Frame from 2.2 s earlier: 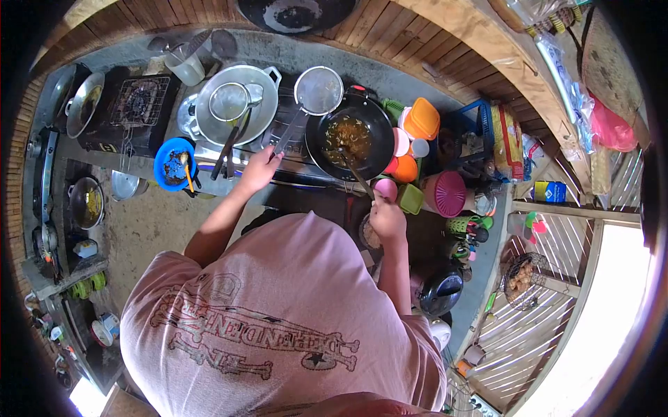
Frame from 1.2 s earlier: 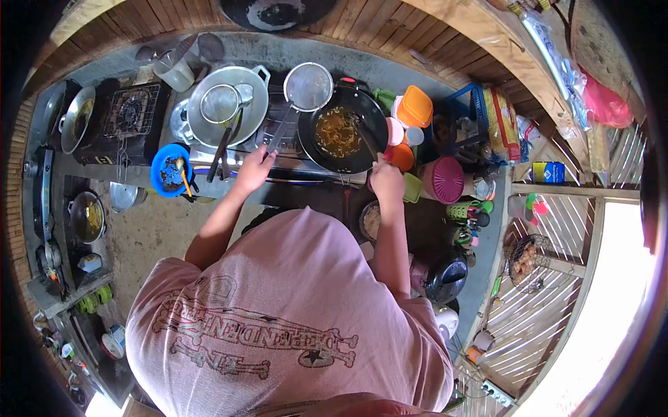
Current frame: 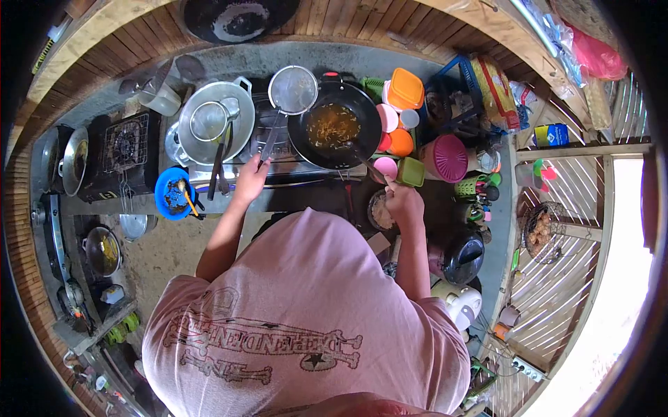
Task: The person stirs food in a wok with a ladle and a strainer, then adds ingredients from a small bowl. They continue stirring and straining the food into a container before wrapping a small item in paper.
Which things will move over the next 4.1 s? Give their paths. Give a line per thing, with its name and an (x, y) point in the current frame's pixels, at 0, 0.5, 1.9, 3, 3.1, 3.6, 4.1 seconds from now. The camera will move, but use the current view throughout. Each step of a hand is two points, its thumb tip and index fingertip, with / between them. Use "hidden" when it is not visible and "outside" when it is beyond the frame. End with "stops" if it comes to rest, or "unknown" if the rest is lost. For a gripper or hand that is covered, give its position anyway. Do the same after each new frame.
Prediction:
metal ladle with dark handle: (366, 162) (362, 133) (365, 161) (357, 128) (350, 128) (342, 150) (362, 162)
right hand: (390, 186)/(388, 173) (379, 159)/(379, 147) (388, 187)/(386, 175) (375, 151)/(373, 140) (368, 150)/(367, 139) (366, 170)/(363, 158) (388, 186)/(386, 175)

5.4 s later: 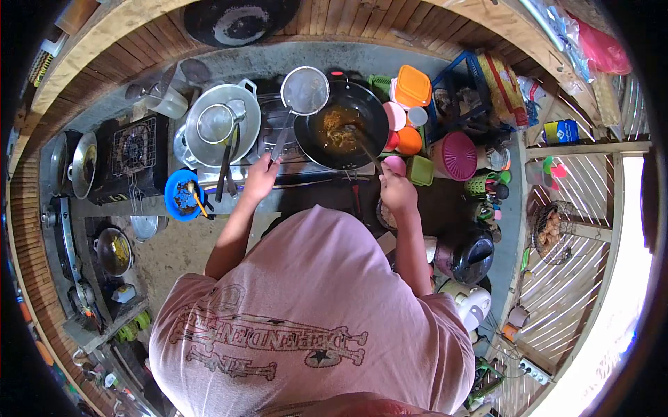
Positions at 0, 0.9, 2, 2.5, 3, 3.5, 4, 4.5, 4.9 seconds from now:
metal ladle with dark handle: (363, 147) (357, 153) (381, 134) (362, 126) (385, 127) (376, 121) (371, 119) (365, 122) (361, 130)
right hand: (382, 174)/(383, 160) (378, 180)/(379, 165) (395, 167)/(399, 160) (385, 154)/(381, 148) (399, 160)/(400, 151) (392, 157)/(395, 147) (391, 156)/(388, 148) (384, 160)/(382, 151) (380, 163)/(378, 156)

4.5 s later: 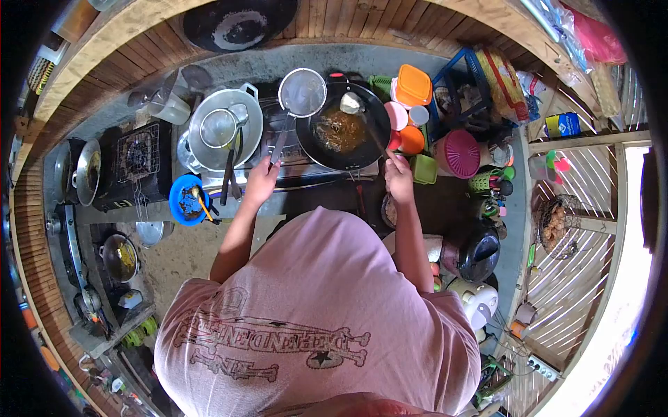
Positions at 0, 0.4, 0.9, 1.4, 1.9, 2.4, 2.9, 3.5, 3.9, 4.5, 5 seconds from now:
metal ladle with dark handle: (366, 122) (363, 130) (377, 133) (380, 134) (386, 124) (390, 128) (382, 139) (401, 133) (396, 131) (361, 133) (391, 144)
right hand: (387, 159)/(385, 150) (383, 162)/(381, 155) (392, 164)/(393, 156) (395, 163)/(395, 155) (403, 164)/(402, 156) (405, 164)/(405, 155) (398, 164)/(394, 157) (410, 144)/(414, 139) (404, 137)/(409, 133) (381, 147)/(381, 140) (404, 158)/(406, 151)

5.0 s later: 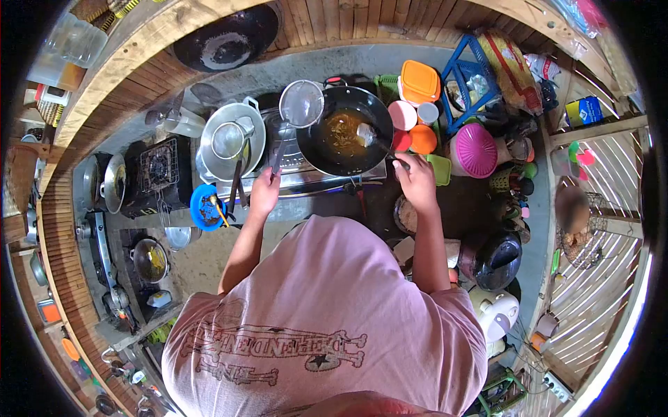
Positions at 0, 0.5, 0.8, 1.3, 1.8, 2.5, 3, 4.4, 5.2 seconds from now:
metal mesh strainer with dark handle: (296, 113) (298, 114) (304, 116) (308, 116) (307, 119) (302, 116) (303, 118) (315, 129) (314, 130)
metal ladle with dark handle: (382, 147) (373, 130) (391, 136) (393, 140) (391, 141) (358, 153) (387, 142) (375, 142) (359, 146)
left hand: (279, 169)/(276, 169) (278, 170)/(275, 168) (281, 171)/(278, 169) (282, 169)/(279, 167) (282, 171)/(277, 168) (276, 172)/(273, 168) (277, 171)/(274, 169) (291, 173)/(292, 172) (289, 174)/(289, 173)
right hand: (397, 161)/(399, 153) (384, 147)/(387, 139) (404, 150)/(408, 143) (406, 150)/(410, 144) (401, 150)/(406, 145) (377, 160)/(380, 154) (405, 163)/(408, 155) (396, 150)/(399, 145) (384, 147)/(386, 145)

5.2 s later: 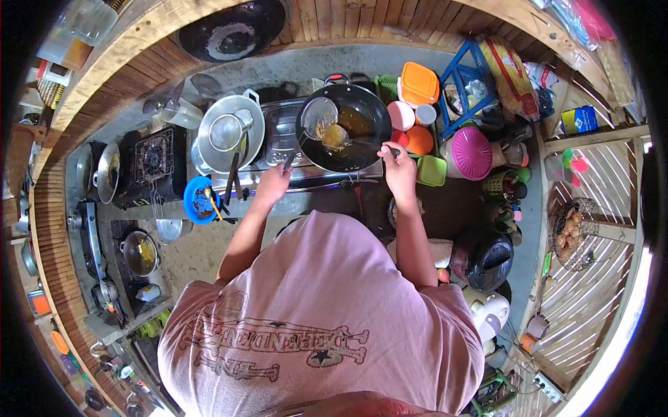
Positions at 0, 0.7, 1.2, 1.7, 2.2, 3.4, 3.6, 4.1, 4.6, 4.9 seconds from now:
metal ladle with dark handle: (359, 143) (376, 129) (374, 128) (368, 126) (362, 140) (355, 149) (351, 138) (381, 139) (370, 145) (368, 127)
left hand: (287, 168)/(287, 167) (291, 168)/(291, 168) (291, 165)/(286, 167) (290, 162)/(284, 165) (286, 162)/(279, 165) (282, 161)/(278, 160) (283, 162)/(279, 160) (285, 163)/(285, 166) (280, 164)/(274, 169) (290, 164)/(286, 167)
right hand: (384, 145)/(385, 143) (397, 139)/(399, 134) (395, 138)/(397, 135) (391, 136)/(393, 132) (391, 139)/(391, 139) (387, 144)/(388, 144) (392, 142)/(391, 139) (414, 145)/(414, 143) (396, 142)/(399, 141) (391, 140)/(394, 135)

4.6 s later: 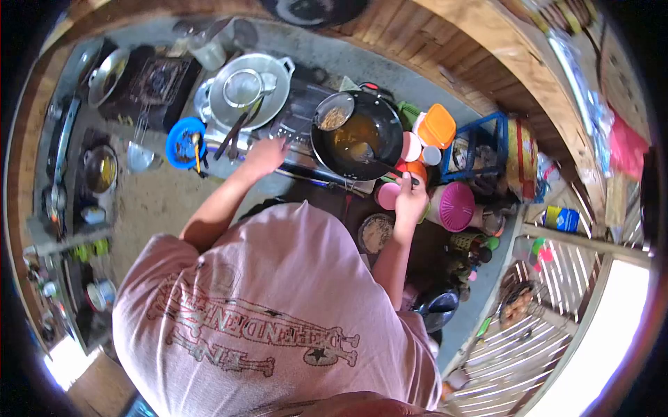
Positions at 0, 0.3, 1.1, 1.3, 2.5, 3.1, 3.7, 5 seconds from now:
metal mesh strainer with dark handle: (328, 117) (337, 119) (339, 120) (337, 119) (337, 120) (337, 102) (333, 103) (336, 117)
metal ladle with dark handle: (382, 164) (389, 148) (409, 163) (394, 155) (401, 148) (371, 158) (402, 163) (391, 153)
left hand: (289, 143)/(280, 145) (298, 147)/(291, 148) (299, 143)/(291, 146) (299, 143)/(291, 146) (296, 146)/(298, 146) (288, 136)/(293, 136) (285, 137)/(291, 137) (299, 143)/(293, 143)
right hand: (408, 172)/(408, 171) (405, 168)/(407, 164) (418, 168)/(423, 166) (409, 164)/(411, 163) (409, 168)/(414, 165) (391, 166)/(392, 165) (417, 180)/(419, 177) (405, 161)/(408, 161)

